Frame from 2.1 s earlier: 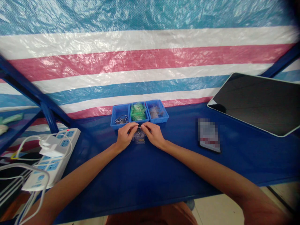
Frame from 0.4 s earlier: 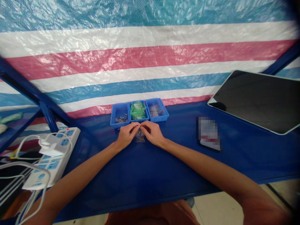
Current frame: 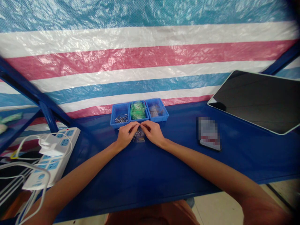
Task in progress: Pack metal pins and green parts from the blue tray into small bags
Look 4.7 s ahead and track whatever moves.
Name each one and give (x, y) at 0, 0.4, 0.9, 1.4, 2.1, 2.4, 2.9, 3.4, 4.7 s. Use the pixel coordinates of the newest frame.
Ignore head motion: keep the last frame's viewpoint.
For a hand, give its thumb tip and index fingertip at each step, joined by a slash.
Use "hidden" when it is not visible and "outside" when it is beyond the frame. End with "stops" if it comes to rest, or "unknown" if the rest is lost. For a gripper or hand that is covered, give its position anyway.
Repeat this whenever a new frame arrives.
left hand: (138, 127)/(140, 125) (136, 126)/(137, 124) (135, 126)/(137, 123) (135, 126)/(137, 123) (136, 125)/(138, 121) (137, 126)/(139, 124) (137, 126)/(137, 123) (138, 127)/(141, 125) (127, 123)/(130, 128)
right hand: (142, 126)/(139, 128) (142, 127)/(140, 128) (140, 131)/(137, 130) (137, 135)/(137, 136) (141, 128)/(141, 129) (142, 126)/(142, 128) (142, 125)/(140, 127) (143, 124)/(141, 127) (138, 133)/(141, 132)

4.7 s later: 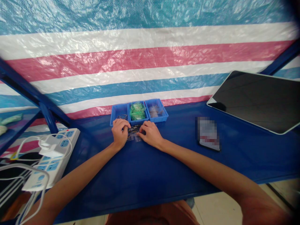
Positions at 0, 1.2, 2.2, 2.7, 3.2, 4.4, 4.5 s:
left hand: (126, 124)/(130, 129) (128, 125)/(133, 123) (134, 126)/(136, 123) (135, 125)/(136, 124) (135, 124)/(136, 122) (134, 125)/(135, 126) (134, 124)/(135, 126)
right hand: (137, 134)/(141, 133) (139, 132)/(135, 131) (143, 125)/(141, 127) (142, 125)/(141, 126) (142, 124)/(140, 127) (141, 127)/(140, 127) (141, 127)/(140, 127)

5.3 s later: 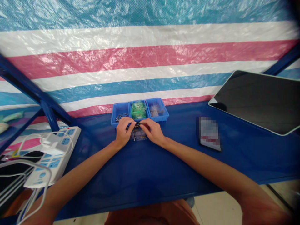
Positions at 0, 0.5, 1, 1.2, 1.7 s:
right hand: (142, 126)/(139, 125) (143, 125)/(141, 127) (142, 125)/(140, 124) (143, 126)/(140, 125) (143, 125)/(140, 118)

